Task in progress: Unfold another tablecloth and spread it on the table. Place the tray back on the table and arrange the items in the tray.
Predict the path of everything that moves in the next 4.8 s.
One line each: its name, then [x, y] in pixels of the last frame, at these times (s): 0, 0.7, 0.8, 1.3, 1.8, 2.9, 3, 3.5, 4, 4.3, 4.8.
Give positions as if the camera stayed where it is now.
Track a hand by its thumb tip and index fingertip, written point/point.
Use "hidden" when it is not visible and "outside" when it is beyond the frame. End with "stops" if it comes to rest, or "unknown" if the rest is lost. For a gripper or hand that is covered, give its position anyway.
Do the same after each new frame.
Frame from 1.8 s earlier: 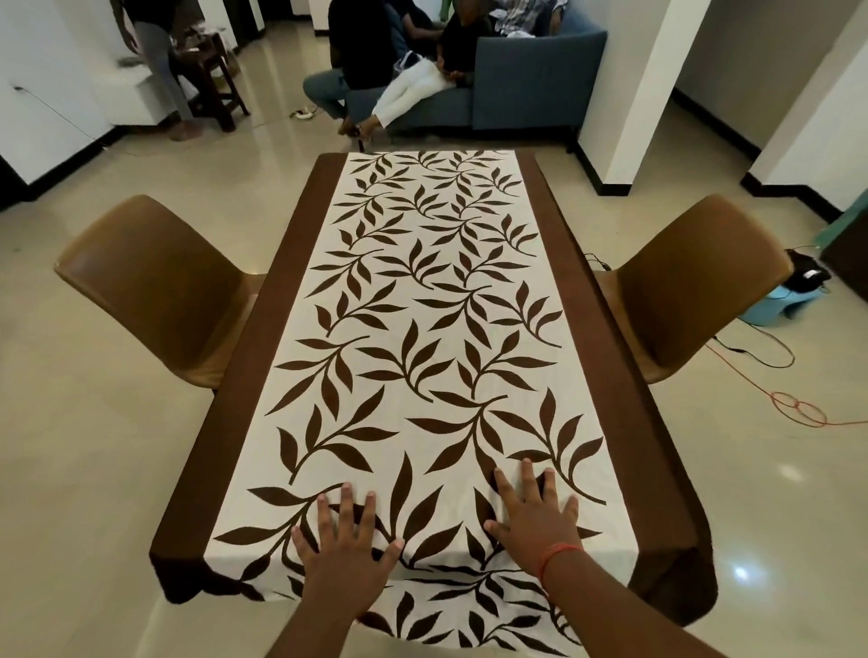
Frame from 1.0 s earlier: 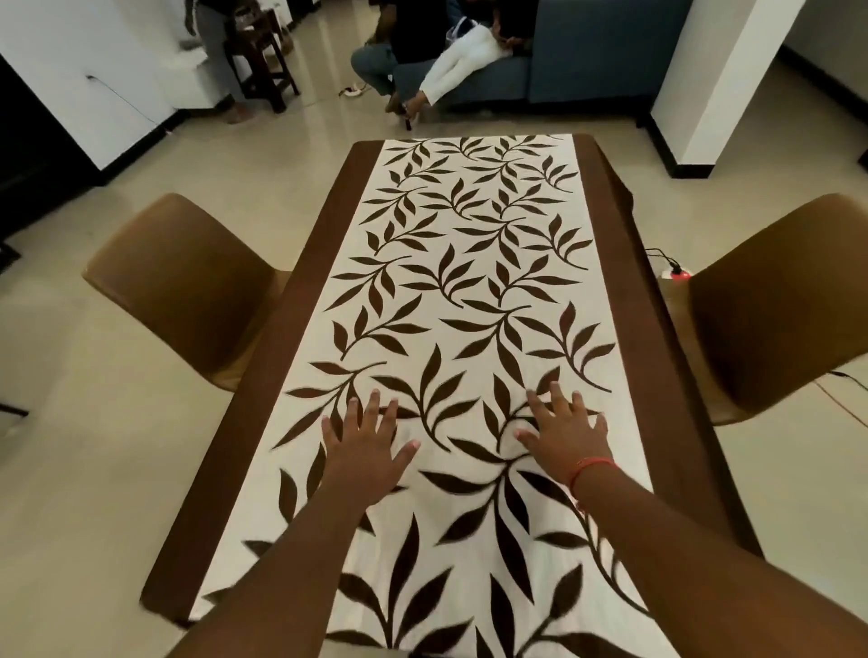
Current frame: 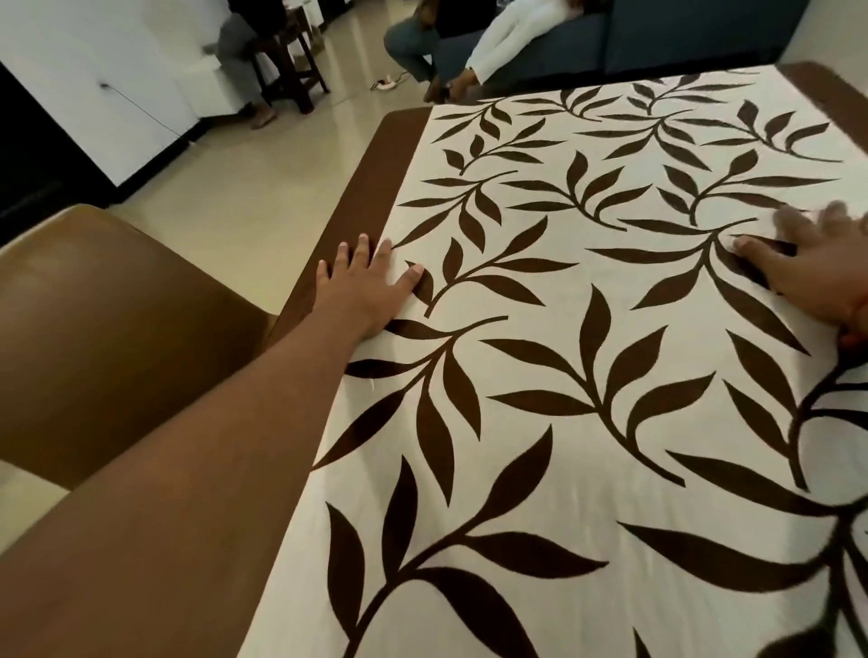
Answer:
left hand: [418, 265]/[385, 238] [407, 271]/[376, 244] [403, 271]/[373, 245] [425, 334]/[393, 303] outside unknown
right hand: [733, 240]/[791, 212] [736, 244]/[773, 214] [732, 245]/[769, 213] [765, 309]/[789, 267] outside unknown

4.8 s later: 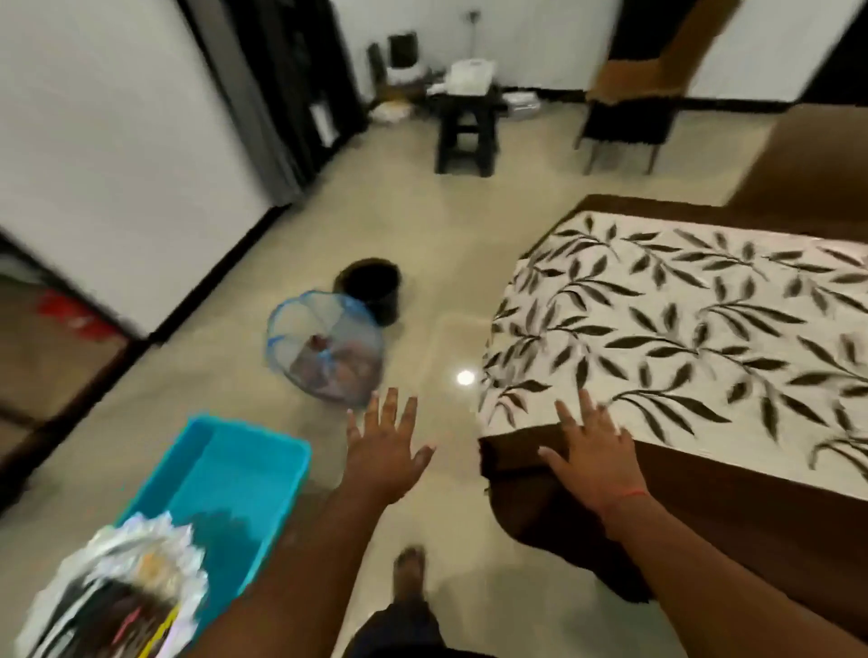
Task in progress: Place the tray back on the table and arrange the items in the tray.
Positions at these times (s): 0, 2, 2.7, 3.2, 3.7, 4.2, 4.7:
ornate silver pedestal tray: [115, 604] [49, 618] [493, 379] [829, 344] outside outside outside
black and yellow almond packet: [111, 624] [111, 624] [111, 624] [111, 624] [111, 624] [111, 624] outside
left hand: [432, 445]/[411, 400] outside [396, 373]/[400, 361] [717, 290]/[738, 280] [863, 257]/outside outside outside
right hand: [542, 443]/[562, 397] [177, 574]/[170, 550] [600, 393]/[604, 354] outside outside outside outside

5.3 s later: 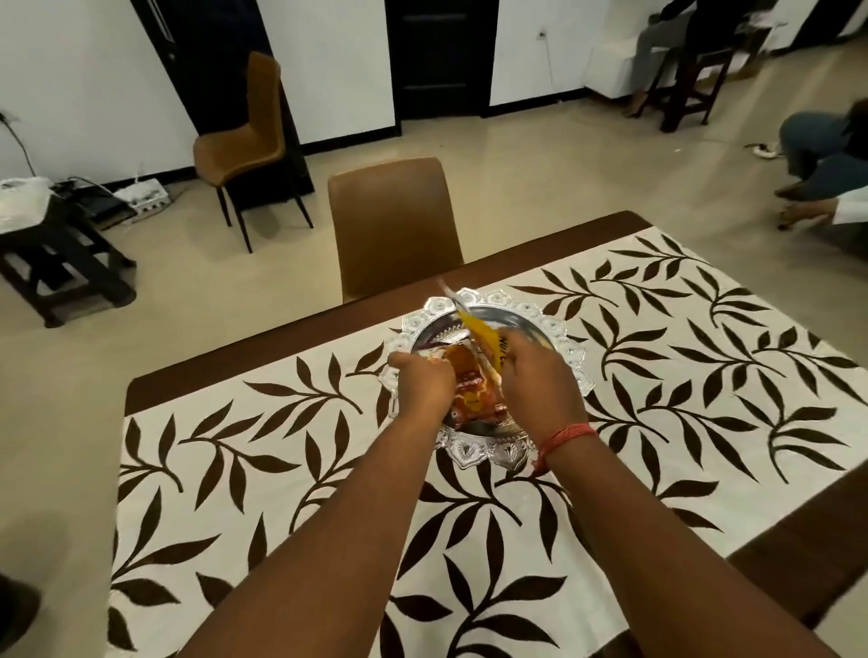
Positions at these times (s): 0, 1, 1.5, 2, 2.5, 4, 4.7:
black and yellow almond packet: [475, 330] [263, 321] [302, 502] [311, 502] [319, 489] stops
orange snack packet: [468, 387] [283, 404] [214, 558] [261, 526] [256, 533] stops
handful of yellow food scraps: [522, 358] [522, 358] [522, 358] [522, 358] [522, 358] [458, 377] [445, 391]
left hand: [444, 366]/[405, 356] [257, 410]/[255, 385] [195, 566]/[187, 539] [236, 528]/[236, 510] [281, 457]/[271, 440] [442, 352]/[474, 354] [438, 367]/[467, 374]
right hand: [512, 355]/[495, 335] [361, 387]/[305, 328] [297, 580]/[287, 532] [299, 577]/[310, 516] [449, 428]/[439, 409] [464, 351]/[448, 345] [521, 401]/[508, 400]

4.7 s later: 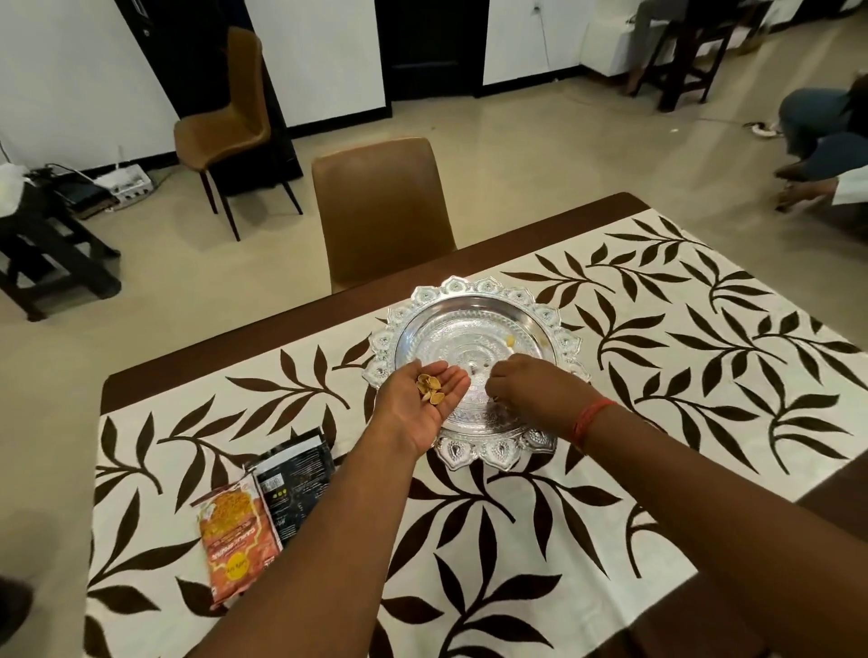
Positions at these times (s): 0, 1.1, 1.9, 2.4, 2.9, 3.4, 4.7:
handful of yellow food scraps: [431, 388] [416, 401] [413, 404] [419, 399] [424, 409] stops
left hand: [422, 363]/[452, 370] [408, 373]/[429, 376] [406, 379]/[431, 379] [409, 375]/[435, 375] [413, 384]/[438, 382] stops
right hand: [511, 398]/[497, 397] [495, 410]/[494, 394] [475, 450]/[464, 441] [479, 423]/[468, 422] [480, 332]/[469, 329] [489, 421]/[485, 404] [471, 415]/[466, 413]

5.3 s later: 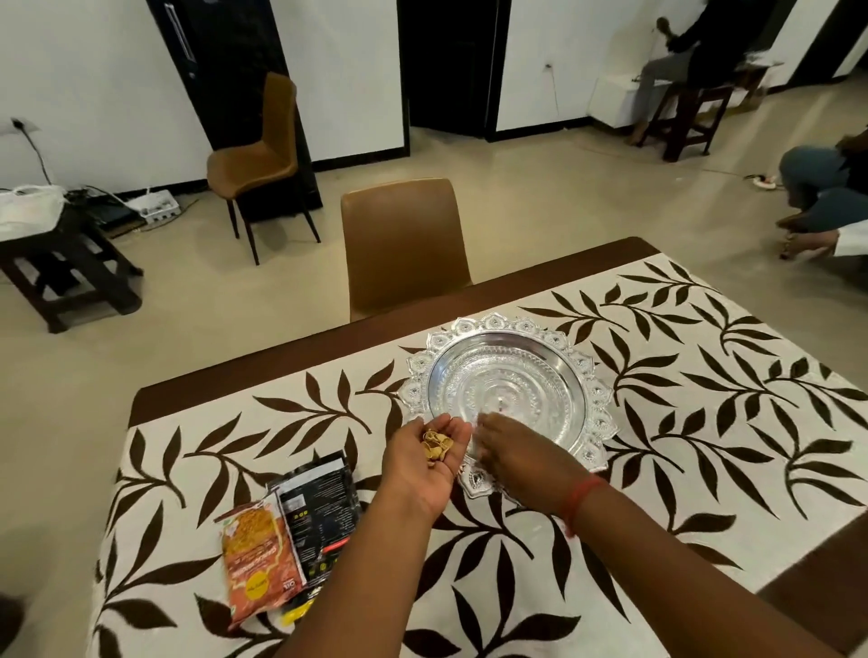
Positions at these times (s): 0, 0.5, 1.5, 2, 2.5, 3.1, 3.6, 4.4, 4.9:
handful of yellow food scraps: [435, 445] [435, 445] [400, 480] outside hidden outside outside outside outside
left hand: [427, 417]/[451, 418] [427, 420]/[452, 421] [395, 449]/[411, 451] outside unknown
right hand: [476, 449]/[480, 453] [498, 472]/[488, 467] [475, 463]/[466, 447] outside unknown

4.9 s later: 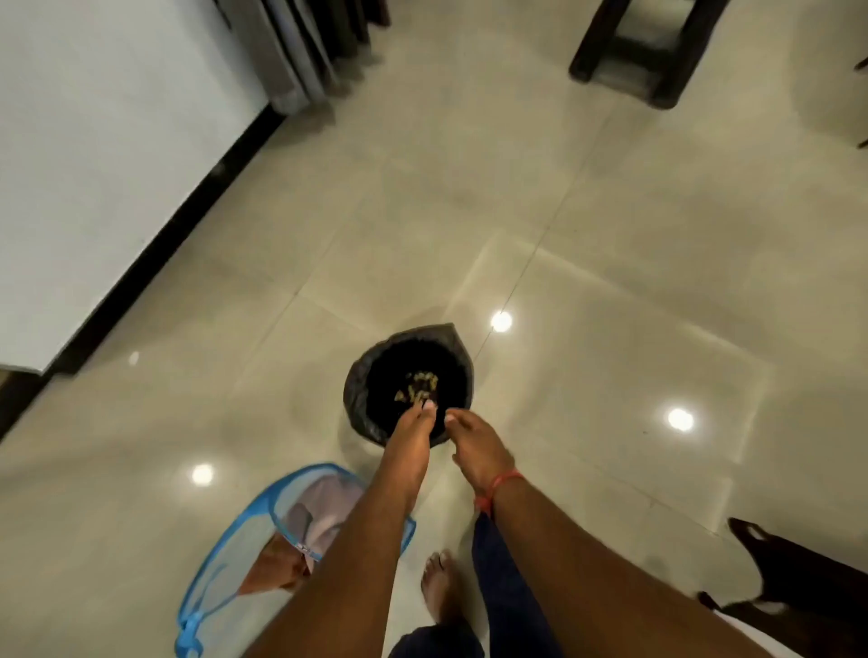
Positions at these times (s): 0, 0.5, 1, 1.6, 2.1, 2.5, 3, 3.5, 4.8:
left hand: [430, 404]/[432, 402] outside unknown
right hand: [443, 418]/[436, 414] outside unknown

